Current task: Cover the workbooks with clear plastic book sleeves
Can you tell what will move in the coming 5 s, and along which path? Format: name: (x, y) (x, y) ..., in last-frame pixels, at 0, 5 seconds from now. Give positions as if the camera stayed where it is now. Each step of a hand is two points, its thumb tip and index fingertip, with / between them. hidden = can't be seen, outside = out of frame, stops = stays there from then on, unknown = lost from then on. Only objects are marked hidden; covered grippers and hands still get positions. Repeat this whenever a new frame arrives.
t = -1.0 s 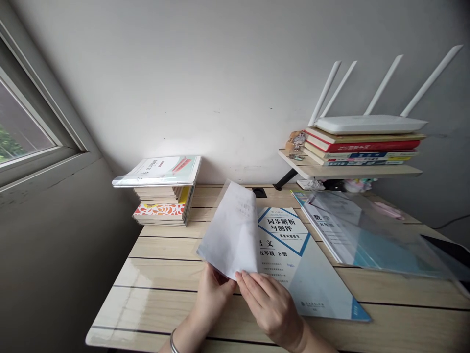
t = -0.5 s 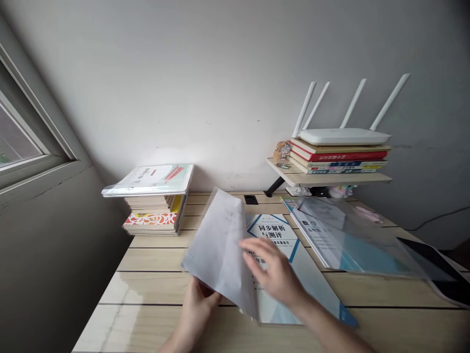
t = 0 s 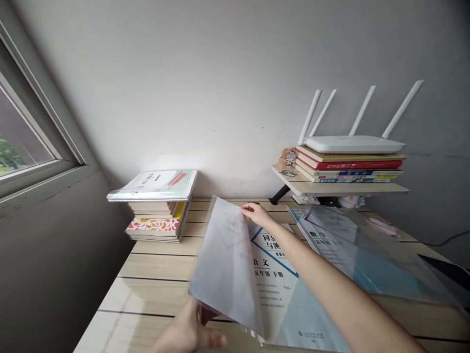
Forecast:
clear plastic book sleeve: (224, 263) (226, 280)
left hand: (227, 347)/(228, 294) (222, 211)/(229, 212)
right hand: (240, 210)/(239, 211) (229, 216)/(231, 213)

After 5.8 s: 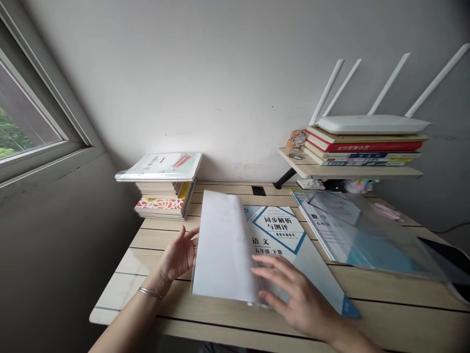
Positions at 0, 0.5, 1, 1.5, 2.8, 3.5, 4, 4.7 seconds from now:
Chinese workbook with beige and white cover: (264, 258) (264, 258) (262, 258) (261, 259) (287, 255) (263, 247) (246, 247) (248, 247)
clear plastic book sleeve: (222, 247) (220, 240) (221, 240) (219, 240) (287, 257) (263, 249) (247, 249) (250, 249)
left hand: (188, 227)/(205, 228) (204, 292)/(216, 266) (233, 289)/(223, 274) (239, 287)/(232, 278) (255, 244)/(253, 233) (230, 222)/(224, 210) (274, 252)/(265, 230) (230, 228)/(223, 216)
right hand: (263, 283)/(252, 270) (246, 295)/(233, 279) (245, 297)/(231, 287) (249, 303)/(233, 287) (311, 242)/(300, 233) (293, 237)/(285, 228) (276, 236)/(268, 229) (275, 236)/(271, 229)

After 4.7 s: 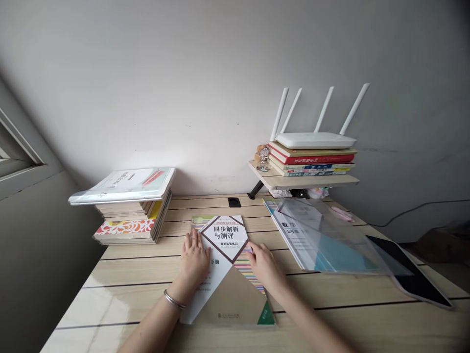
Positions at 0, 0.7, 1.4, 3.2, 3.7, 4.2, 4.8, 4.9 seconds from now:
left hand: (206, 247)/(199, 233) (206, 247)/(199, 234) (206, 247)/(199, 234) (189, 241)/(190, 243) (188, 247)/(193, 232) (201, 260)/(196, 241) (192, 253)/(189, 241) (192, 253)/(189, 241)
right hand: (251, 251)/(247, 244) (242, 243)/(246, 248) (237, 241)/(237, 243) (237, 250)/(237, 247) (239, 249)/(235, 239) (237, 251)/(234, 241) (243, 258)/(245, 246) (247, 261)/(249, 251)

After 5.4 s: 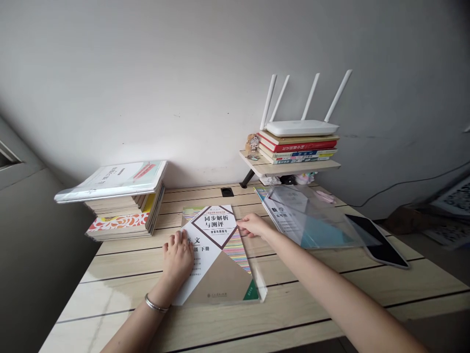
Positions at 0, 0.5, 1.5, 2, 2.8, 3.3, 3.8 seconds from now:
Chinese workbook with beige and white cover: (214, 251) (214, 252) (220, 232) (216, 232) (214, 223) (214, 227) (216, 230)
clear plastic book sleeve: (219, 253) (218, 254) (220, 235) (216, 236) (215, 241) (214, 241) (216, 235)
left hand: (189, 243)/(185, 232) (187, 242)/(184, 230) (213, 210)/(216, 207) (198, 264)/(208, 249) (193, 240)/(191, 248) (193, 234)/(196, 234) (201, 254)/(208, 252)
right hand: (235, 223)/(240, 226) (229, 221)/(235, 222) (244, 256)/(246, 266) (248, 252)/(237, 248) (245, 234)/(242, 239) (245, 234)/(231, 231) (233, 261)/(222, 254)

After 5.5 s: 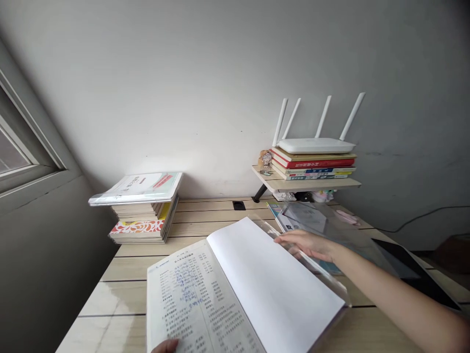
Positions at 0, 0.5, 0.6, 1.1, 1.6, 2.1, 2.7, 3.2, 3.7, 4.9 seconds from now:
Chinese workbook with beige and white cover: (235, 289) (236, 273) (238, 273) (240, 263) (236, 260) (235, 259) (234, 277) (247, 292) (243, 292) (244, 286)
clear plastic book sleeve: (305, 260) (241, 206) (228, 203) (225, 202) (226, 201) (226, 205) (229, 232) (229, 229) (228, 225) (230, 225)
right hand: (279, 241)/(274, 244) (244, 210)/(239, 212) (238, 209)/(232, 213) (234, 208)/(226, 212) (230, 204)/(222, 199) (223, 206)/(228, 209) (235, 252)/(226, 248) (230, 245)/(235, 254) (230, 239)/(232, 245) (266, 240)/(270, 236)

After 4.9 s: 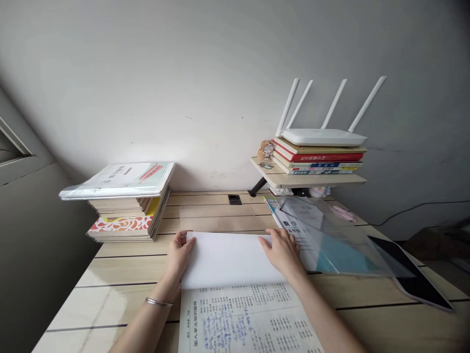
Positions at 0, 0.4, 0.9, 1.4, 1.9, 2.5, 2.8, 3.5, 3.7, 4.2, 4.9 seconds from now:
clear plastic book sleeve: (225, 222) (224, 224) (225, 221) (224, 221) (225, 220) (225, 212) stops
left hand: (198, 237)/(193, 233) (196, 242)/(190, 236) (196, 236)/(189, 234) (193, 238)/(187, 234) (194, 240)/(188, 232) (194, 235)/(190, 228) (193, 233)/(189, 229) (189, 229)/(191, 232) stops
right hand: (262, 238)/(267, 233) (252, 243)/(247, 243) (259, 238)/(257, 231) (266, 239)/(266, 236) (262, 234)/(268, 240) (266, 227)/(273, 232) (266, 226)/(274, 231) (263, 230)/(267, 225) (262, 228)/(265, 230) (269, 227)/(268, 232) (270, 231)/(273, 238)

